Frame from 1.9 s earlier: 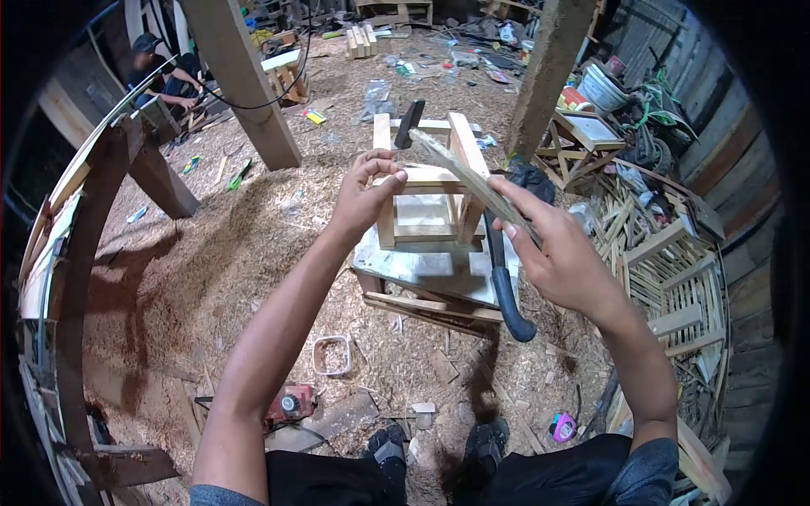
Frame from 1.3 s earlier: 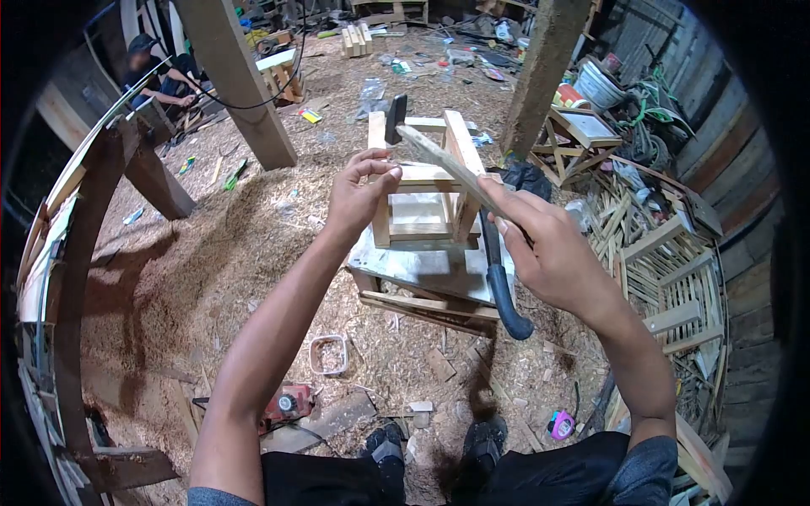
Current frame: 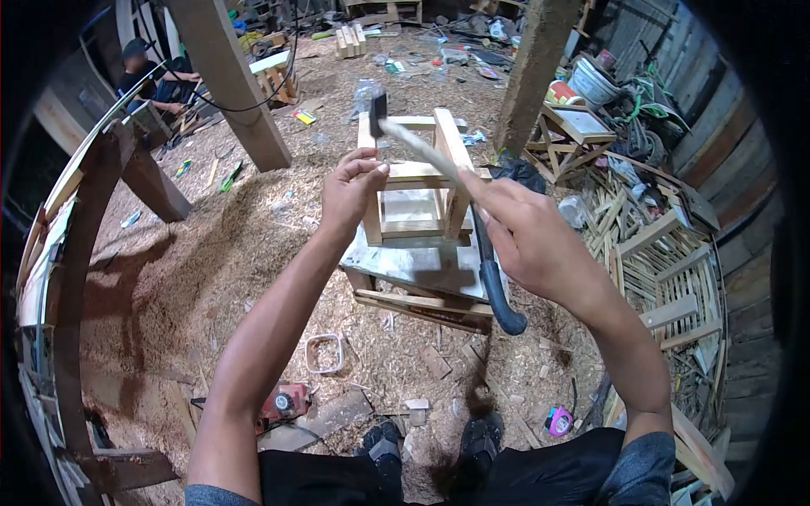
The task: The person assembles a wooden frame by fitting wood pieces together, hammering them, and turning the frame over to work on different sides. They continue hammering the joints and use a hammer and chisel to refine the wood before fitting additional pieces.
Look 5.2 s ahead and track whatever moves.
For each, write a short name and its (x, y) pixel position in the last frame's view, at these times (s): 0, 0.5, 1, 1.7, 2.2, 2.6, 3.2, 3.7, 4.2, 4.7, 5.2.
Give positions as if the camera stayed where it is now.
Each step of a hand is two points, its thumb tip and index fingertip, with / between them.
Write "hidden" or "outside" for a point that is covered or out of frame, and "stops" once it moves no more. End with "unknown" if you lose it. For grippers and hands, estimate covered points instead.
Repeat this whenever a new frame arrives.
hammer with wooden handle: (428, 152) (435, 175) (432, 154) (436, 177) (436, 131) (439, 177) (439, 179) (455, 137) (445, 163) (443, 178) (458, 136)
left hand: (387, 169)/(388, 171) (387, 181)/(384, 170) (390, 179)/(387, 173) (409, 187)/(362, 141) (409, 186)/(360, 147) (406, 185)/(387, 170) (408, 185)/(387, 170) (408, 188)/(388, 175) (408, 187)/(385, 174) (408, 184)/(390, 169) (406, 187)/(385, 174)
right hand: (496, 213)/(469, 169) (499, 235)/(473, 187) (500, 221)/(470, 178) (506, 222)/(479, 180) (512, 204)/(486, 158) (502, 229)/(476, 187) (510, 222)/(487, 177) (504, 214)/(494, 163) (499, 228)/(478, 183) (506, 218)/(493, 174) (500, 221)/(489, 180)

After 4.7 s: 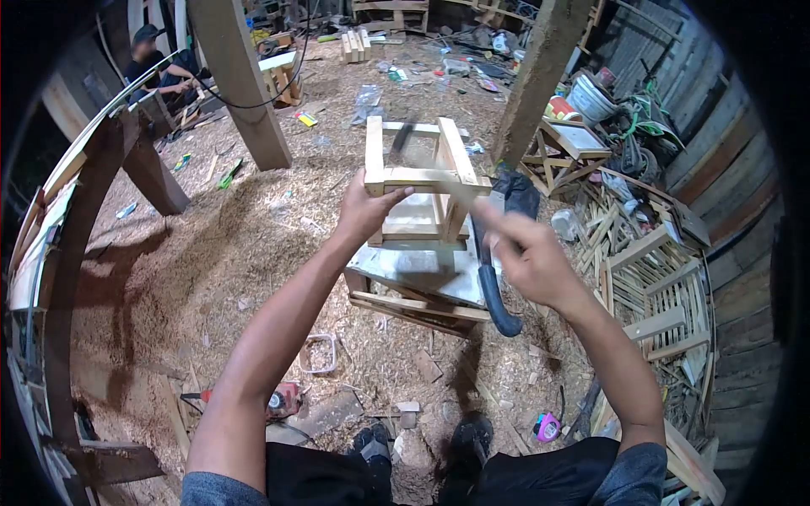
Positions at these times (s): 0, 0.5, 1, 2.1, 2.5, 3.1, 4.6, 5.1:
hammer with wooden handle: (448, 185) (464, 146) (449, 188) (455, 160) (447, 187) (447, 188) (445, 187) (458, 122)
right hand: (506, 225)/(496, 183) (499, 228)/(491, 189) (496, 237)/(480, 197) (498, 226)/(482, 186) (496, 233)/(480, 197) (494, 235)/(477, 198) (493, 235)/(469, 197) (496, 211)/(482, 172)

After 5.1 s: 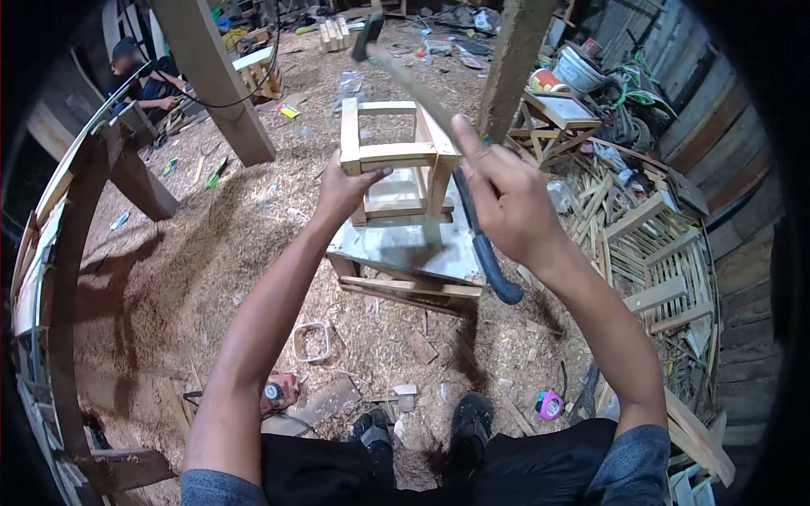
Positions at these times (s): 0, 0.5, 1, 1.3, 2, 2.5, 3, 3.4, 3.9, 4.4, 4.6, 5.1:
hammer with wooden handle: (418, 95) (429, 137) (444, 104) (379, 131) (379, 116) (419, 91) (486, 136) (494, 109) (487, 101) (393, 158) (401, 166) (396, 169)
wooden frame: (396, 161) (394, 160) (396, 159) (394, 158) (393, 156) (394, 159) (406, 146) (417, 181) stops
left hand: (389, 171)/(368, 157) (383, 172)/(370, 162) (347, 135)/(367, 155) (361, 142)/(343, 133) (384, 167)/(378, 155) (330, 123)/(356, 146) (310, 62)/(354, 110) (329, 64)/(380, 124) (394, 197)/(362, 181) (387, 202)/(367, 183) stops
right hand: (466, 182)/(448, 143) (466, 187)/(458, 157) (453, 145)/(456, 141) (420, 167)/(414, 142) (417, 158)/(418, 142) (432, 137)/(439, 123) (469, 184)/(468, 177) (484, 160)/(486, 156) (486, 161)/(496, 146) (450, 211)/(469, 200) (449, 219)/(470, 212) (447, 207)/(468, 203)

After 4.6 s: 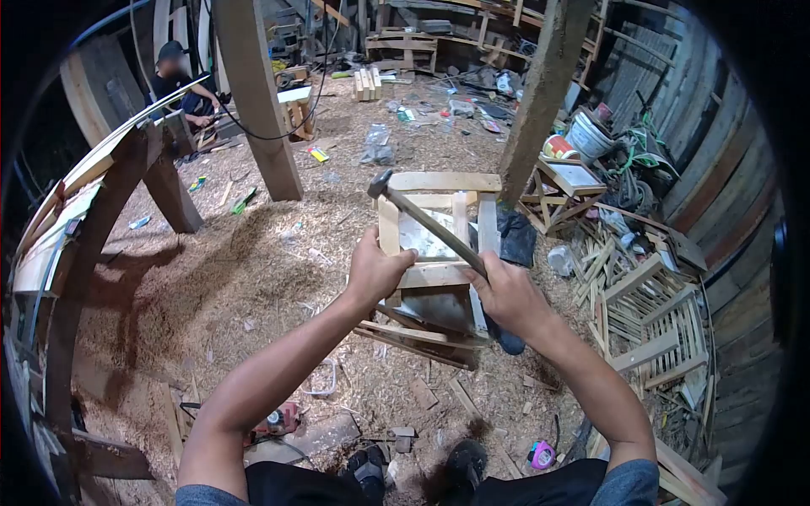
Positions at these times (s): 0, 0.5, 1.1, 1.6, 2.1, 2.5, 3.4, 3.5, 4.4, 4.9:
hammer with wooden handle: (430, 224) (427, 227) (450, 240) (434, 296) (424, 290) (466, 219) (456, 196) (449, 243) (449, 186) (445, 216)
left hand: (409, 252)/(395, 232) (408, 255)/(395, 237) (355, 204)/(399, 230) (352, 220)/(394, 231) (353, 220)/(398, 232) (357, 210)/(393, 216) (421, 260)/(408, 246) (418, 258)/(406, 245) (423, 254)/(414, 249) (424, 257)/(415, 248)
right hand: (466, 274)/(484, 269) (467, 263)/(484, 261) (473, 296)/(481, 296) (469, 339)/(478, 331) (474, 340)/(484, 330) (485, 289)/(487, 292) (491, 266)/(497, 277) (480, 285)/(493, 290) (477, 266)/(486, 272) (486, 274)/(498, 284)

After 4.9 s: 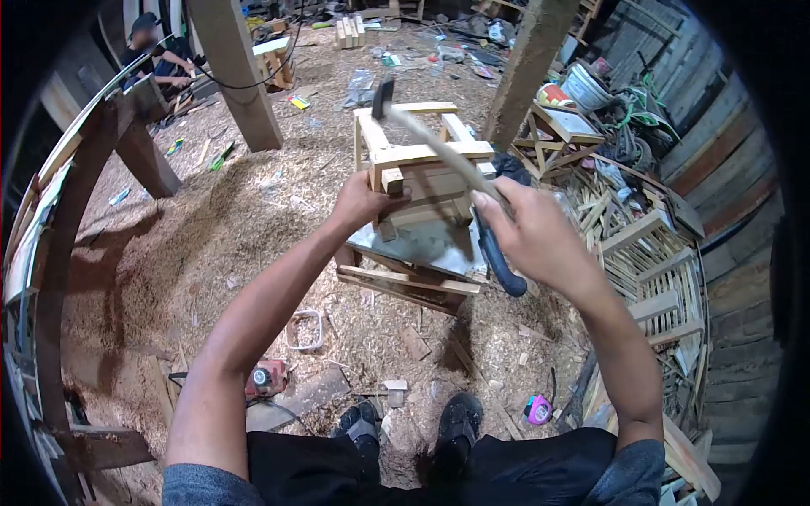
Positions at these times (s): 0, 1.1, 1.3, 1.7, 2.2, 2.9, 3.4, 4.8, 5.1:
hammer with wooden handle: (433, 143) (498, 142) (502, 140) (504, 136) (506, 142) (514, 128) (512, 134) (489, 210) (491, 215)
wooden frame: (420, 167) (429, 143) (427, 148) (424, 153) (423, 151) (427, 160) (432, 159) (432, 161) (422, 159)
left hand: (411, 195)/(401, 186) (361, 107)/(380, 133) (337, 116)/(377, 133) (330, 132)/(374, 139) (340, 136)/(376, 155) (321, 119)/(375, 134) (320, 117)/(358, 124) (372, 190)/(363, 176) (432, 229)/(439, 196)
right hand: (482, 207)/(495, 221) (479, 155)/(470, 170) (478, 152)/(469, 167) (480, 159)/(472, 171) (482, 171)/(475, 164) (485, 151)/(483, 141) (486, 158)/(482, 148) (464, 233)/(471, 220) (463, 235)/(464, 225)

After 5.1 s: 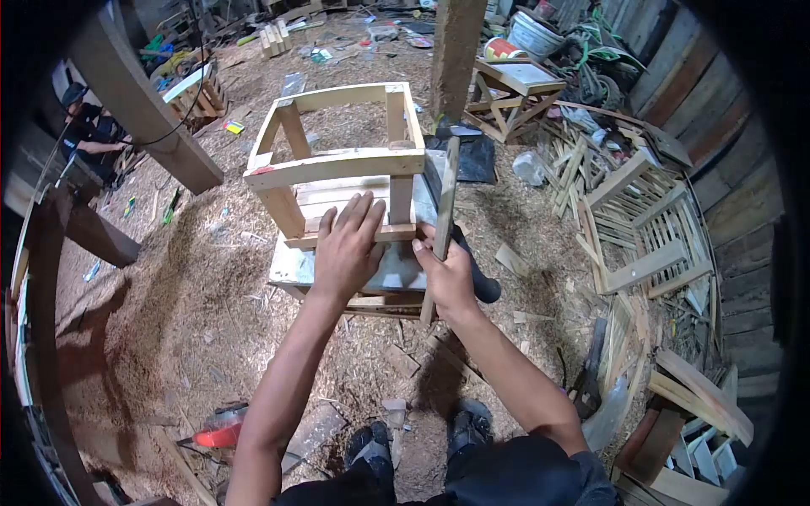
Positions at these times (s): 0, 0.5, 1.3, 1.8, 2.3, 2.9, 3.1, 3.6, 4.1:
hammer with wooden handle: (447, 209) (446, 157) (404, 217) (430, 237) (396, 257) (403, 209) (421, 209) (390, 109) (409, 115)
wooden frame: (344, 168) (354, 184) (350, 188) (351, 186) (360, 188) (363, 185) (362, 186) (333, 177) (333, 165)
left hand: (381, 243)/(378, 204) (306, 206)/(326, 171) (322, 149)/(320, 175) (309, 142)/(331, 163) (321, 136)/(330, 160) (319, 135)/(327, 158) (320, 134)/(331, 163) (340, 124)/(328, 149) (336, 136)/(323, 154)
right hand: (417, 242)/(418, 227) (452, 248)/(436, 240) (479, 313)/(470, 260) (502, 286)/(476, 269) (467, 341)/(453, 294) (487, 314)/(482, 253) (482, 294)/(477, 254) (401, 181)/(411, 146) (405, 168)/(409, 153)

